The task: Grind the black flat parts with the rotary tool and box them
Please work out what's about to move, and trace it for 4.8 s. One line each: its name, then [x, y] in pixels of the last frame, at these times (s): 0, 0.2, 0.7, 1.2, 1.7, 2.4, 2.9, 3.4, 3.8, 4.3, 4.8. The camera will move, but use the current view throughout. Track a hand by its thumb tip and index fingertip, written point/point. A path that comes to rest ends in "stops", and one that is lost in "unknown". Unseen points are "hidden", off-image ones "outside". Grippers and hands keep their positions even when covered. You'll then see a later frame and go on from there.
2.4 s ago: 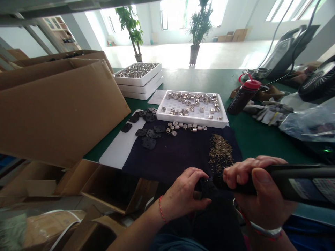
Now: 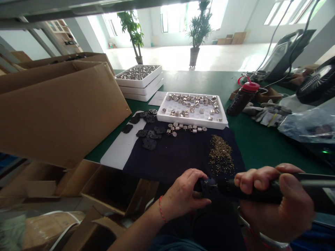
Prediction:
black rotary tool: [306, 191] [296, 187] [294, 188] [268, 185] [267, 178] [317, 190] [315, 188] [305, 187] [283, 178] [273, 173] [251, 156]
right hand: [279, 174]/[280, 170] [271, 169]/[272, 167] [269, 171]/[271, 168] [222, 168]/[236, 169] [223, 164]/[235, 169] [286, 172]/[292, 169] [287, 172]/[293, 169] [276, 171]/[286, 168] [253, 162]/[261, 159] [241, 156]/[250, 157] [209, 153]/[220, 154]

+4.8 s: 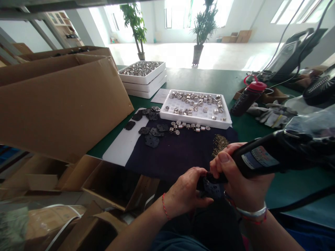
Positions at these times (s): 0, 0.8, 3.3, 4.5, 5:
black rotary tool: [259, 157] [312, 189] hidden hidden hidden
black flat plate: [212, 188] [212, 190] outside hidden hidden
left hand: [211, 203]/[209, 175] [215, 205]/[215, 180] outside [45, 91]/[40, 104] [76, 78]/[78, 82]
right hand: [215, 152]/[226, 154] [300, 170]/[296, 174] unknown

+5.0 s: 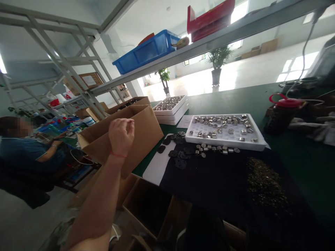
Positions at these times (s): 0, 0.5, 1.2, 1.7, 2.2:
left hand: [136, 123]/[136, 125] [202, 156]/[206, 155] [235, 200]/[243, 202] [238, 218]/[253, 195] [236, 217]/[240, 187]

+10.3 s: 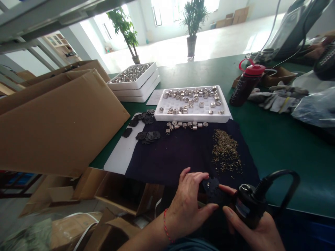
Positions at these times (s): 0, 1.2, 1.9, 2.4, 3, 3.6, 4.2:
black rotary tool: [248, 205] [248, 206] [250, 210] [325, 202] [296, 202] outside outside
left hand: [214, 205]/[209, 177] [211, 205]/[210, 177] [209, 204]/[211, 176] [205, 201]/[211, 177] stops
right hand: [222, 204]/[220, 186] [222, 205]/[221, 187] [223, 206]/[222, 190] [287, 186]/[276, 180] [265, 188]/[257, 184] outside/[331, 184] [323, 169]/[334, 164]

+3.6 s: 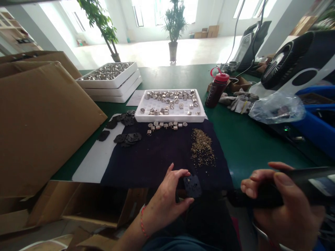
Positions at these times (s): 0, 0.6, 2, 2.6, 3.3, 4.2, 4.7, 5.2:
black rotary tool: [296, 188] [292, 169] [268, 177] [269, 177] [230, 161] [288, 169] [286, 167] [268, 182]
left hand: [185, 198]/[190, 174] [186, 198]/[190, 174] [190, 199]/[190, 174] [190, 199]/[190, 173] [192, 200]/[191, 174] [189, 198]/[191, 174] [189, 198]/[190, 174] [193, 199]/[190, 175]
right hand: [271, 172]/[269, 166] [263, 155]/[269, 151] [247, 166]/[249, 160] [246, 168]/[248, 162] [193, 157]/[204, 156] [261, 157]/[269, 152] [262, 156]/[268, 151] [252, 173]/[262, 164]

